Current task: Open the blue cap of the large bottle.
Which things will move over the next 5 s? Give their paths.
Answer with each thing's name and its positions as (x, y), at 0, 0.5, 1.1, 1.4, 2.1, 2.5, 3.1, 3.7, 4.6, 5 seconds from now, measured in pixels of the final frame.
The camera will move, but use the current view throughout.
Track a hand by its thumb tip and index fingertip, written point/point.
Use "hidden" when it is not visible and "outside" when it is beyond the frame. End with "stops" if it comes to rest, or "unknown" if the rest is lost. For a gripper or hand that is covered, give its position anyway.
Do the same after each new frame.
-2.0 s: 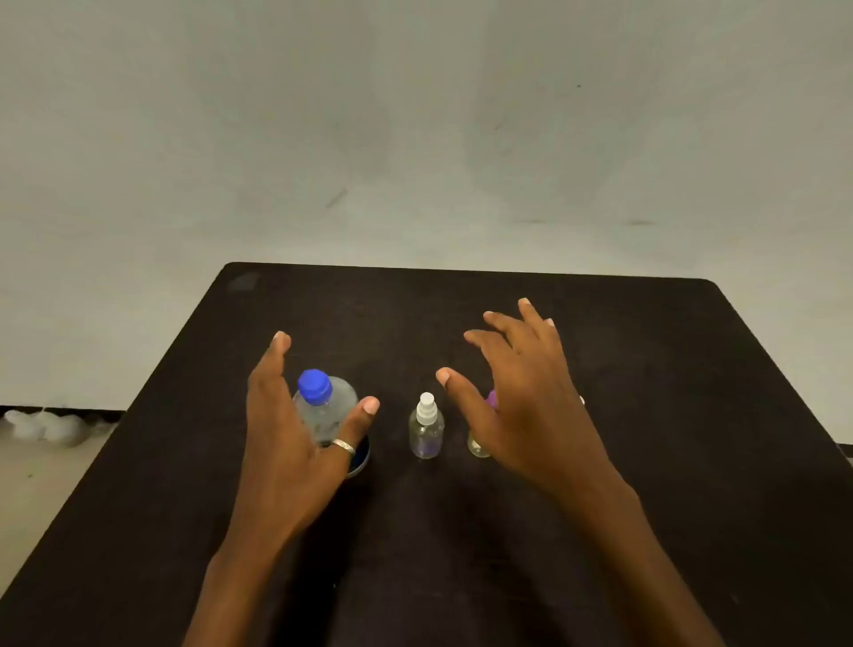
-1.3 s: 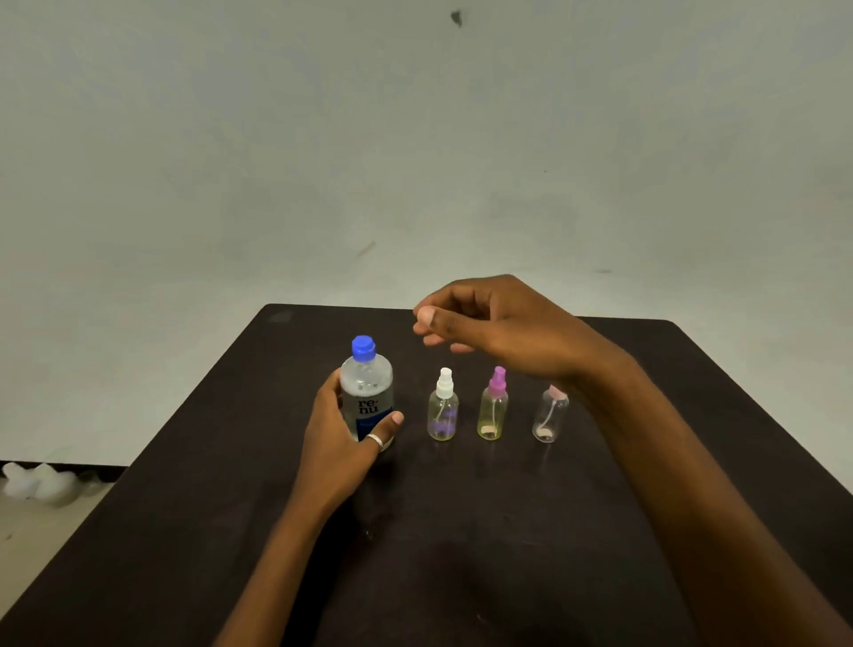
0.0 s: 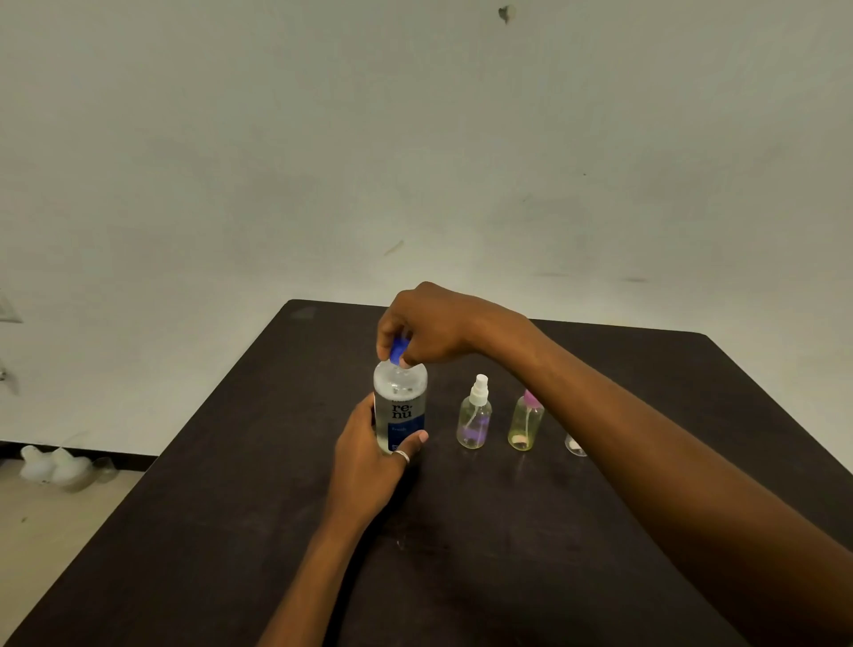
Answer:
blue bottle cap: (399, 350) (399, 360) (398, 350) (398, 350) (397, 350) (397, 350) (397, 348) (396, 351) (403, 320) hidden
right hand: (404, 359)/(385, 354) (373, 348)/(415, 341) (390, 362)/(380, 347) (374, 348)/(411, 342) (372, 342)/(413, 337) (393, 359)/(383, 347) (401, 355)/(389, 351) (389, 353)/(398, 350) (408, 331)/(392, 323) (407, 352)/(403, 359)

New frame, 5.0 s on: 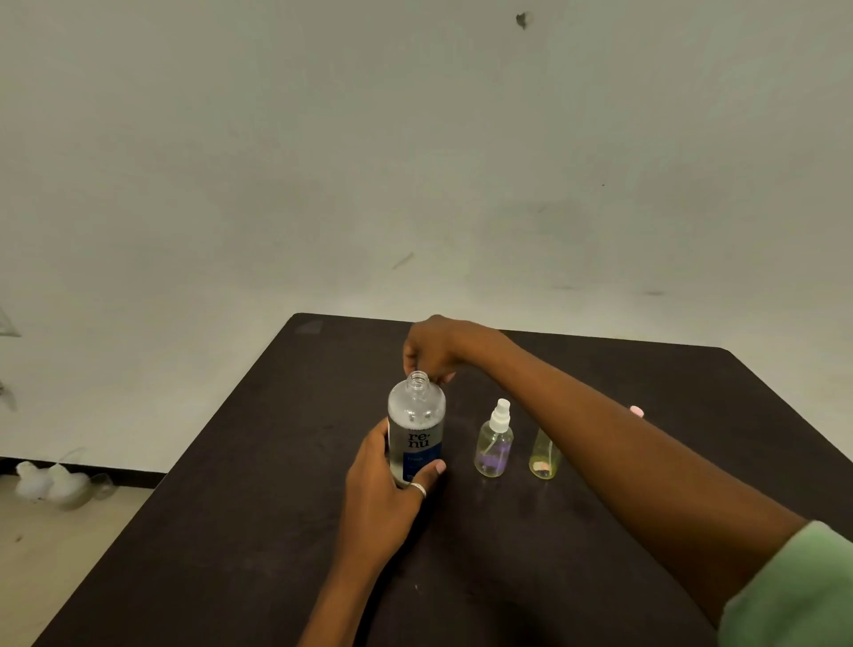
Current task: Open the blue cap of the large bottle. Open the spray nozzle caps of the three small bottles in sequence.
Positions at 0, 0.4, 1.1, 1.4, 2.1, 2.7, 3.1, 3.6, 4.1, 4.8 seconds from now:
left hand: (442, 464)/(399, 412) (441, 466)/(396, 412) (454, 474)/(384, 412) (458, 472)/(390, 426) (523, 457)/(488, 429) (520, 463)/(491, 439) stops
right hand: (422, 373)/(418, 380) (427, 397)/(433, 401) (495, 405)/(493, 392) (493, 416)/(500, 400) (484, 403)/(526, 407) (479, 412)/(513, 406) (486, 416)/(521, 415) (498, 430)/(511, 421) (484, 421)/(520, 416) (486, 419)/(518, 414)

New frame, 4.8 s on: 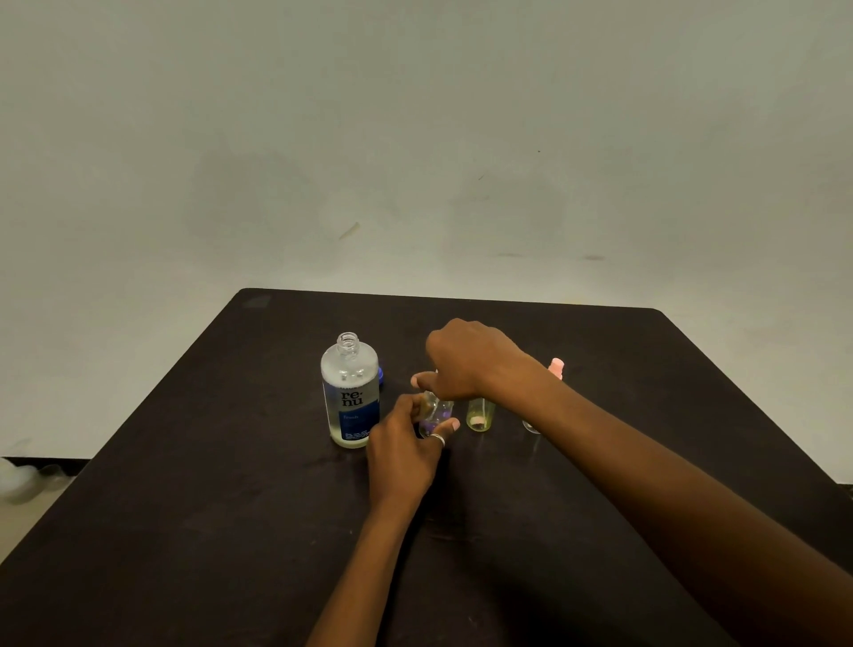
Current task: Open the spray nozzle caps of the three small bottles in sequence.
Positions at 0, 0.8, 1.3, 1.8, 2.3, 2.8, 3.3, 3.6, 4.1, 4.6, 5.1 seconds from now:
white spray nozzle: hidden (437, 381) (440, 359) (444, 333) (449, 306) (432, 363) (429, 384) (429, 385) (427, 385) (430, 375) (430, 375)
right hand: (419, 376)/(447, 370) (441, 388)/(433, 384) (427, 383)/(446, 378) (424, 380)/(450, 379) (450, 299)/(447, 292) (422, 343)/(426, 342) (416, 377)/(422, 366) (414, 374)/(423, 365) (409, 369)/(423, 362) (427, 311)/(457, 315) (465, 342)/(498, 340)

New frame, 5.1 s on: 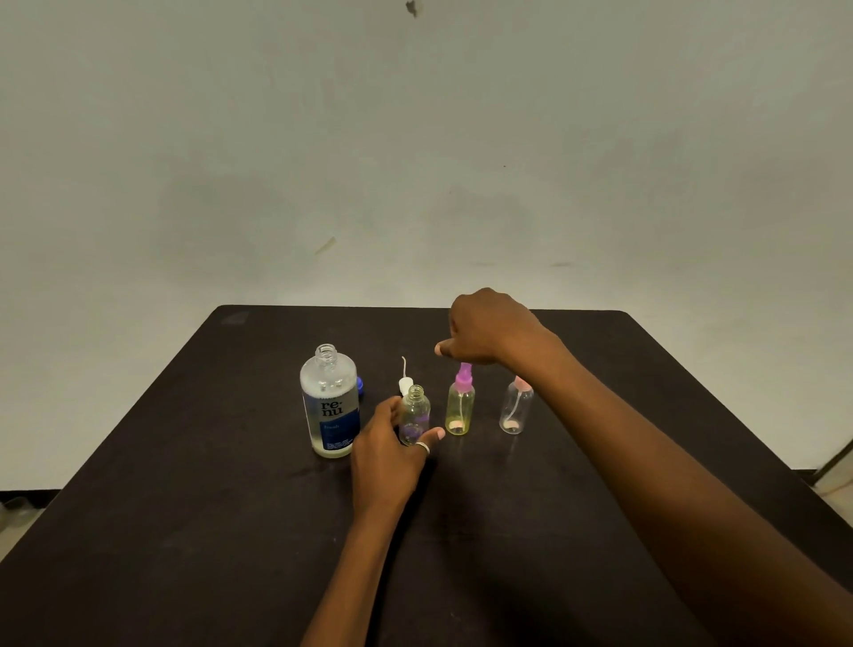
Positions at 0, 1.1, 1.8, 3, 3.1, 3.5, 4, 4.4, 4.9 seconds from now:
purple spray nozzle: (464, 375) (484, 404) hidden hidden (485, 393) (484, 390) (483, 386) (476, 356) (467, 314)
small yellowish bottle: (460, 410) (489, 435) (482, 429) (481, 427) (481, 426) (481, 425) (482, 426) (482, 422) (482, 419)
left hand: (443, 433)/(399, 395) (517, 447)/(475, 401) (496, 432)/(479, 409) (496, 432)/(480, 406) (496, 432)/(481, 406) (496, 431)/(478, 406) (496, 431)/(481, 409) (497, 431)/(477, 403) (495, 432)/(475, 401)
right hand: (438, 348)/(468, 345) (487, 402)/(489, 405) (465, 384)/(498, 387) (482, 394)/(487, 396) (490, 397)/(477, 401) (464, 389)/(495, 387) (467, 395)/(478, 388) (489, 381)/(503, 385) (480, 317)/(490, 311)

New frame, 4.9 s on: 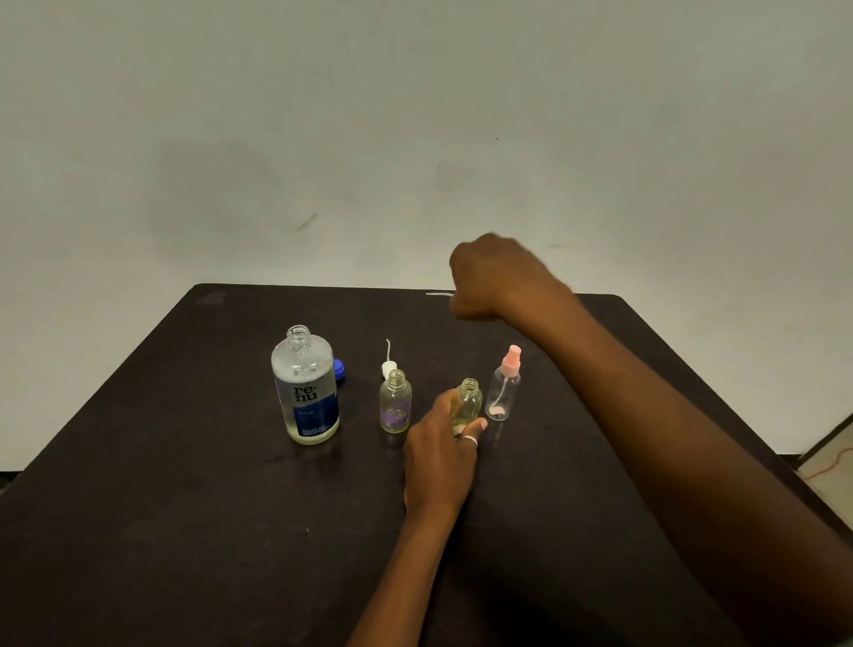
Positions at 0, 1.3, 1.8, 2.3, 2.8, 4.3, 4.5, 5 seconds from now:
purple spray nozzle: (450, 295) (448, 377) stops
pink spray nozzle: (510, 360) (510, 360) (510, 360) (510, 360) (528, 370) hidden (545, 385) (553, 374)
small clear bottle: (501, 396) (501, 396) (501, 396) (501, 396) (518, 404) (535, 419) stops
left hand: (480, 419)/(460, 387) (482, 419)/(463, 387) (489, 424)/(465, 388) (486, 460)/(437, 413) (532, 474)/(498, 425) (556, 420)/(542, 395) (558, 420)/(546, 396) (557, 420)/(548, 401)
right hand: (466, 298)/(476, 292) (431, 358)/(447, 361) (433, 322)/(462, 325) (489, 339)/(497, 335) (526, 374)/(510, 374) (522, 376)/(557, 381) (540, 390)/(542, 388) (522, 375)/(564, 383)

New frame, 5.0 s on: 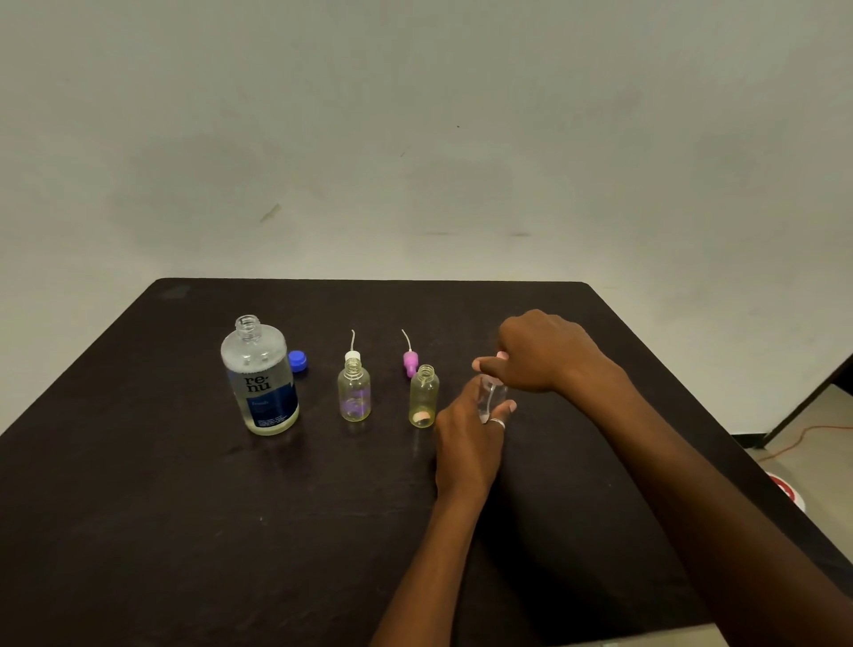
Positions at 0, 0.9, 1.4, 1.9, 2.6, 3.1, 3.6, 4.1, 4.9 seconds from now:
pink spray nozzle: (501, 356) (498, 358) (496, 360) (493, 365) (510, 325) (483, 334) (465, 362) (461, 366) (457, 367)
left hand: (512, 403)/(503, 384) (511, 402)/(498, 382) (511, 402)/(497, 384) (511, 401)/(498, 376) (513, 402)/(497, 379) (509, 402)/(495, 377) (510, 402)/(492, 373) stops
right hand: (475, 359)/(515, 366) (476, 367)/(505, 365) (471, 366)/(506, 367) (474, 372)/(491, 363) (515, 312)/(512, 304) (481, 333)/(485, 336) (453, 352)/(468, 354) (450, 355)/(466, 355) (443, 350)/(468, 357)

